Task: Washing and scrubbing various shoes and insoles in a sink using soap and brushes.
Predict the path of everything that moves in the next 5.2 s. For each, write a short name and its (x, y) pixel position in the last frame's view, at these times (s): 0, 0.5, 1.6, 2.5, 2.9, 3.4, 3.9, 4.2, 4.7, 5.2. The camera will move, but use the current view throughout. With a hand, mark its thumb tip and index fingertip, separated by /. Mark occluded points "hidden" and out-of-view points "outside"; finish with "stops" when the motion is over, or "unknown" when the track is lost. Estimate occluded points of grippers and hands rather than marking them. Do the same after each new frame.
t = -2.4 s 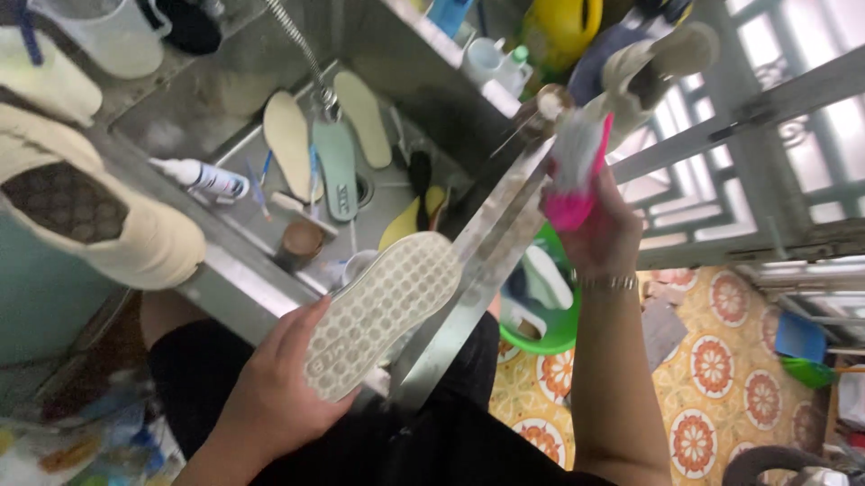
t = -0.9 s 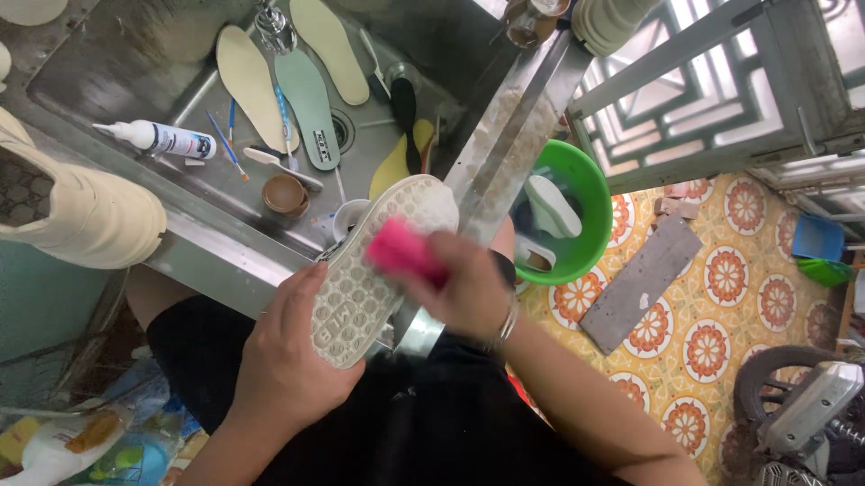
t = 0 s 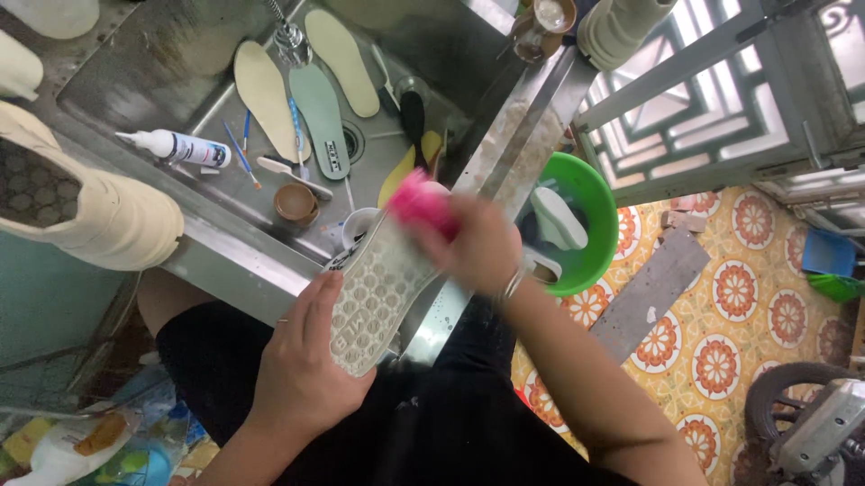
white sneaker with black logo: (385, 281) (394, 270) (386, 272) (388, 268) (396, 255) (393, 253) (383, 260) (377, 266) (375, 260) (371, 256)
pink scrub brush: (423, 207) (453, 175) (428, 255) (439, 267) (404, 320) (425, 283) (448, 254) (436, 254) (371, 330) (368, 291)
left hand: (369, 353)/(335, 270) (374, 355)/(335, 269) (365, 349)/(327, 267) (376, 340)/(330, 265) (381, 340)/(332, 261) (384, 338)/(334, 256) (385, 334)/(319, 259) (383, 328)/(316, 266) (376, 321)/(313, 267) (381, 329)/(313, 269)
right hand: (418, 214)/(428, 207) (415, 218)/(428, 210) (434, 244)/(459, 241) (438, 270)/(452, 257) (414, 312)/(418, 282) (417, 295)/(415, 277) (409, 313)/(412, 288) (403, 316)/(403, 294) (376, 326)/(388, 307) (378, 295)/(395, 285)

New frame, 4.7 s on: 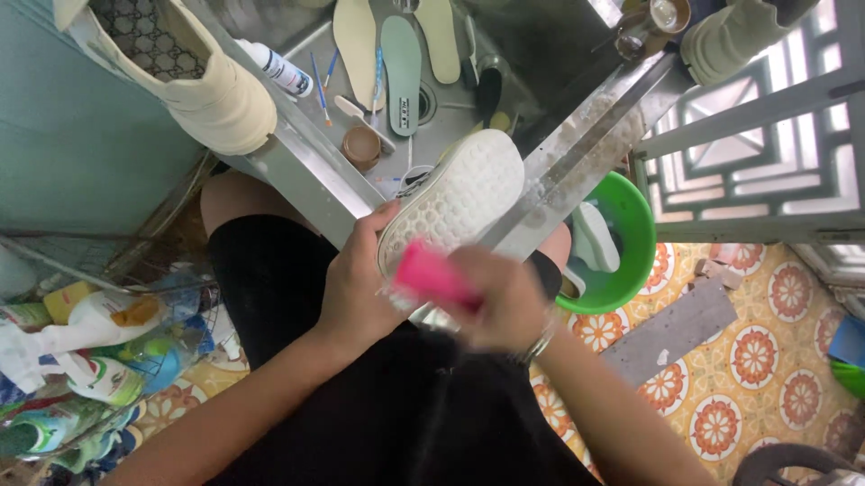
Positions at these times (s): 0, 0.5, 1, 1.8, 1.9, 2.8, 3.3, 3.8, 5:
white sneaker with black logo: (450, 213) (448, 209) (436, 219) (445, 205) (433, 221) (427, 234) (446, 201) (435, 214) (444, 230)
pink scrub brush: (432, 277) (436, 241) (475, 184) (416, 244) (462, 177) (427, 199) (417, 241) (445, 205) (538, 153)
left hand: (435, 272)/(393, 204) (438, 281)/(393, 206) (439, 283)/(389, 203) (439, 278)/(390, 204) (437, 278)/(389, 206) (435, 281)/(391, 210) (431, 280)/(385, 203) (428, 282)/(385, 213) (418, 297)/(382, 227)
right hand: (438, 275)/(453, 260) (444, 247)/(463, 242) (434, 236)/(454, 224) (424, 243)/(431, 218) (431, 234)/(435, 212) (415, 263)/(399, 230) (422, 255)/(422, 228) (441, 228)/(455, 216) (500, 178)/(512, 182)

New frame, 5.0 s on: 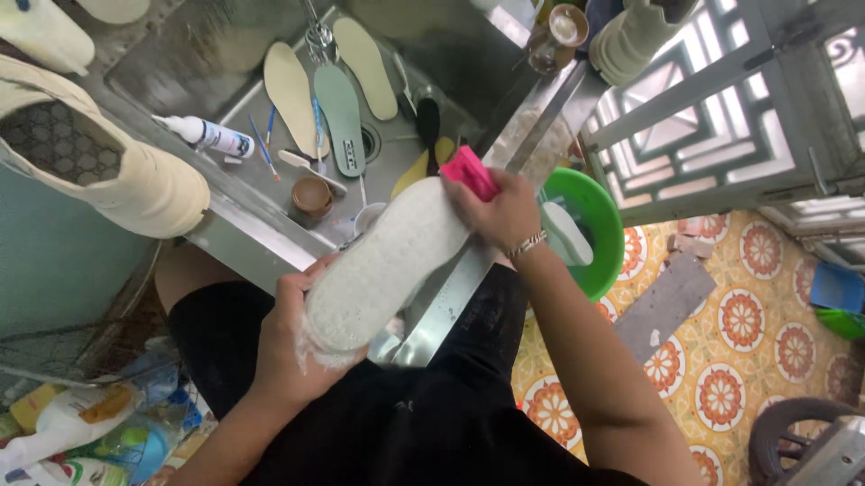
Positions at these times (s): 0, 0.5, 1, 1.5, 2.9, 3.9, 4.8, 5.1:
white sneaker with black logo: (385, 267) (384, 264) (376, 261) (381, 252) (390, 243) (379, 228) (374, 240) (378, 240)
pink scrub brush: (469, 174) (437, 209) (451, 197) (468, 214) (379, 296) (354, 268) (391, 284) (401, 288)
left hand: (372, 337)/(321, 276) (376, 334)/(320, 276) (376, 330)/(319, 276) (381, 324)/(322, 269) (385, 318)/(329, 264) (381, 310)/(324, 249) stops
right hand: (436, 204)/(452, 204) (431, 219)/(448, 209) (438, 217)/(453, 207) (437, 242)/(444, 233) (394, 288)/(407, 274) (362, 299)/(364, 272) (392, 297)/(390, 276) (401, 296)/(405, 280)

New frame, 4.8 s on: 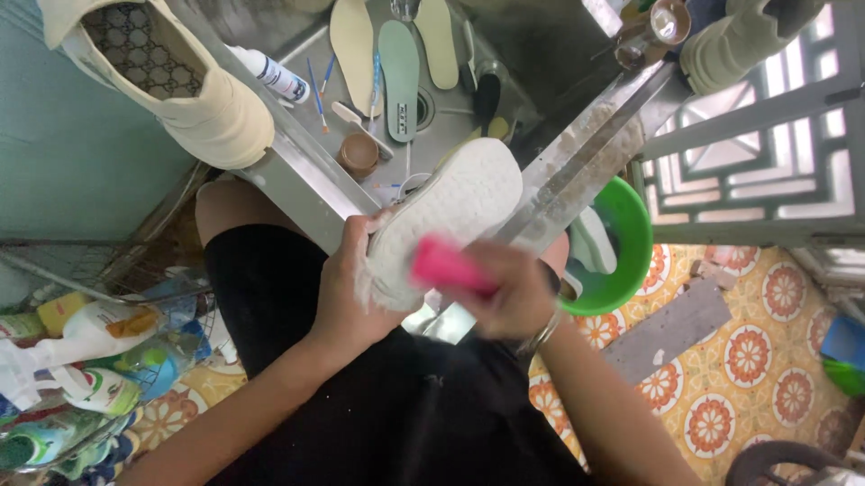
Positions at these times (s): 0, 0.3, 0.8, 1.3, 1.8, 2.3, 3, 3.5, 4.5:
white sneaker with black logo: (442, 220) (446, 220) (452, 229) (362, 194) (370, 196) (383, 200) (390, 201) (389, 200) (417, 201)
pink scrub brush: (449, 267) (456, 272) (540, 206) (464, 168) (490, 180) (520, 195) (437, 242) (461, 216) (421, 289)
left hand: (431, 285)/(384, 219) (437, 288)/(388, 221) (428, 298)/(392, 232) (360, 272)/(355, 232) (365, 278)/(377, 240) (396, 285)/(390, 236) (390, 287)/(400, 212) (390, 289)/(400, 213) (409, 271)/(379, 231)
right hand: (447, 280)/(449, 259) (455, 281)/(462, 266) (518, 225)/(533, 219) (459, 189)/(475, 157) (431, 220)/(435, 209) (496, 222)/(534, 165) (428, 252)/(436, 221) (430, 255)/(436, 225) (429, 280)/(431, 244)

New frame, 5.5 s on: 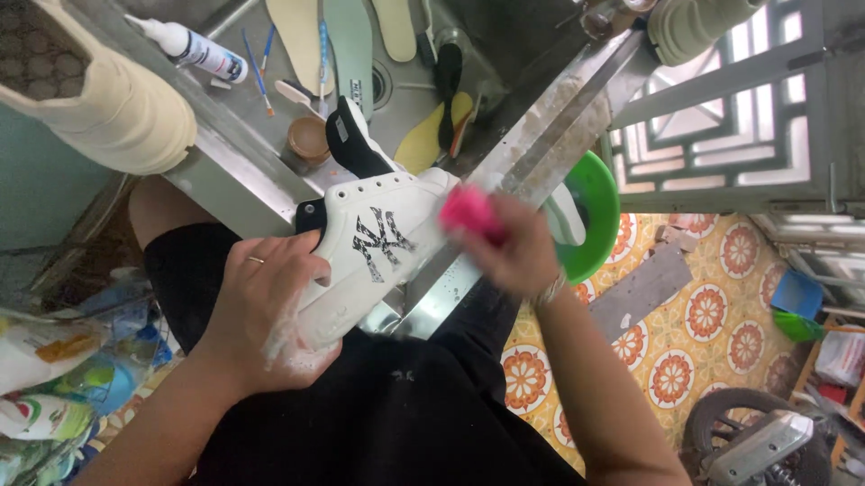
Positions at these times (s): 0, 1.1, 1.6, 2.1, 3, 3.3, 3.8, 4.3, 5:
white sneaker with black logo: (372, 246) (368, 246) (373, 242) (372, 239) (371, 236) (373, 246) (376, 241) (339, 229) (360, 244)
pink scrub brush: (472, 215) (459, 236) (488, 202) (487, 195) (459, 220) (525, 219) (515, 244) (509, 252) (498, 292)
left hand: (334, 329)/(324, 269) (326, 324)/(320, 262) (328, 321)/(323, 266) (326, 324)/(322, 268) (323, 322)/(321, 268) (310, 325)/(314, 264) (423, 307)/(475, 223) (427, 285)/(444, 222) (454, 285)/(477, 230)
right hand: (449, 248)/(459, 226) (457, 238)/(462, 214) (465, 225)/(473, 207) (460, 235)/(468, 214) (444, 246)/(456, 225) (508, 207)/(514, 185) (492, 245)/(499, 219) (497, 252)/(512, 218) (487, 295)/(511, 275)

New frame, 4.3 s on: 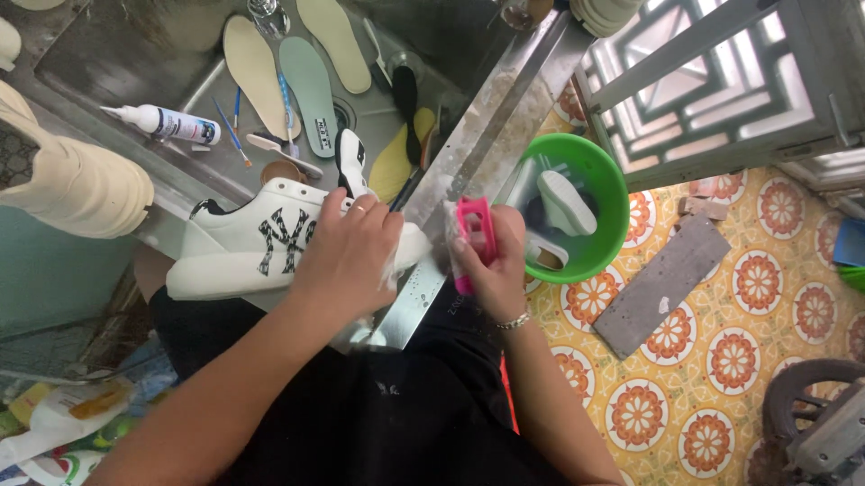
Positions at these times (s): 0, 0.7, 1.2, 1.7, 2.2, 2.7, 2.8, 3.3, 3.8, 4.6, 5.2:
white sneaker with black logo: (295, 243) (303, 251) (307, 238) (319, 229) (323, 223) (368, 216) (366, 216) (352, 212) (334, 214) (334, 243) (332, 250)
pink scrub brush: (470, 243) (440, 276) (460, 277) (477, 262) (478, 256) (424, 290) (466, 251) (403, 290) (416, 268) (401, 288) (414, 268)
left hand: (389, 284)/(393, 223) (403, 278)/(410, 222) (405, 286)/(416, 230) (415, 287)/(421, 236) (415, 287)/(414, 236) (412, 284)/(400, 227) (409, 284)/(395, 226) (410, 287)/(382, 219) (399, 298)/(362, 219) (357, 328)/(335, 264) (341, 346)/(324, 281)
right hand: (457, 245)/(469, 211) (429, 280)/(451, 259) (444, 281)/(471, 267) (447, 286)/(471, 271) (451, 284)/(475, 264) (424, 291)/(448, 260) (429, 281)/(452, 262) (408, 290)/(427, 262) (400, 284)/(414, 254) (372, 335)/(380, 300) (378, 314)/(384, 288)

